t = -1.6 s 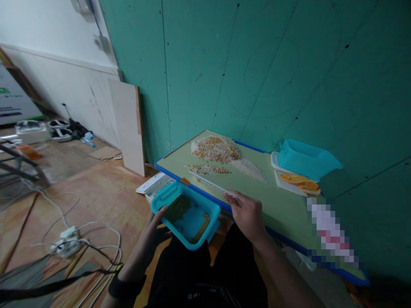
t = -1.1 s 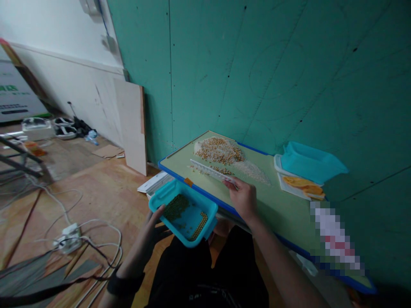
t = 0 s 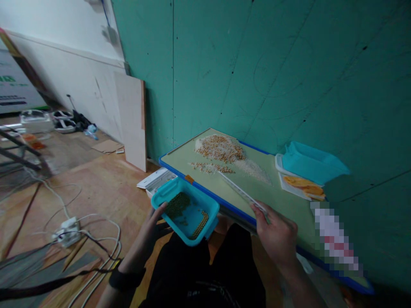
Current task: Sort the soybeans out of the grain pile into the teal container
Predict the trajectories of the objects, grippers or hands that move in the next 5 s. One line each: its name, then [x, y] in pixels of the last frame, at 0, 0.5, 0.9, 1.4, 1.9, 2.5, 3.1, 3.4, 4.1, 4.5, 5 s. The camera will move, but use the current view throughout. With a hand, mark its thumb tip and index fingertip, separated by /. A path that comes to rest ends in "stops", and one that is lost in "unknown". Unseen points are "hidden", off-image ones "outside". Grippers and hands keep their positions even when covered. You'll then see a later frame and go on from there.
white slotted plastic scraper: [241, 192] [227, 178] [227, 176] [221, 173] [218, 172] [212, 172] [211, 174] [212, 171] [208, 178] [204, 184] [193, 182]
right hand: [254, 205]/[248, 202] [238, 186]/[234, 186] [237, 184]/[235, 186] [231, 183]/[228, 184] [228, 181]/[226, 183] [223, 181]/[220, 182] [222, 182]/[219, 184] [223, 181]/[220, 181] [219, 186]/[216, 188] [219, 193]/[214, 193] [218, 195]/[206, 188]

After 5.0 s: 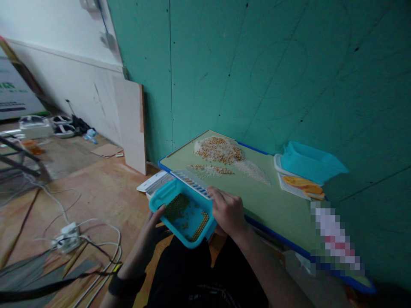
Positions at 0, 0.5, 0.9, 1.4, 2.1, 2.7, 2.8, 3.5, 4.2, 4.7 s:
teal plastic container: [184, 213] [187, 214] [187, 213] [177, 205] [176, 206] [177, 206] [177, 206] [175, 205] [175, 204] [186, 214]
white slotted plastic scraper: [192, 184] [211, 190] [223, 175] [212, 161] [203, 159] [200, 159] [200, 159] [194, 162] [206, 162] [212, 159]
left hand: [165, 204]/[166, 202] [168, 205]/[168, 202] [167, 204]/[168, 202] [159, 198]/[162, 194] [157, 198]/[159, 196] [158, 197]/[160, 196] [158, 197]/[160, 196] [156, 198]/[158, 195] [156, 198]/[159, 194] [166, 204]/[167, 202]
right hand: [218, 197]/[206, 190] [236, 206]/[224, 197] [233, 186]/[233, 191] [219, 170]/[220, 174] [210, 165]/[212, 169] [207, 165]/[209, 168] [207, 166]/[208, 168] [202, 168]/[203, 171] [214, 170]/[214, 172] [219, 166]/[220, 167]

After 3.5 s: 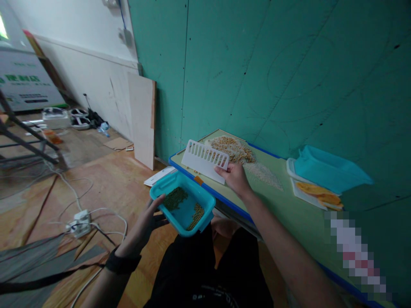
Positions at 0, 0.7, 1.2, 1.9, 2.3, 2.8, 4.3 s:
teal plastic container: [183, 203] [183, 202] [194, 213] [191, 210] stops
white slotted plastic scraper: [205, 161] [218, 162] [223, 159] [216, 158] [214, 161] [212, 163] [217, 169]
left hand: [165, 194]/[167, 191] [166, 194]/[167, 190] [175, 201]/[175, 199] stops
right hand: [213, 168]/[213, 171] [226, 171]/[225, 172] [229, 167]/[230, 167] [222, 166]/[224, 167] [221, 168]/[223, 169] [219, 170]/[220, 170] [226, 181]/[224, 183]

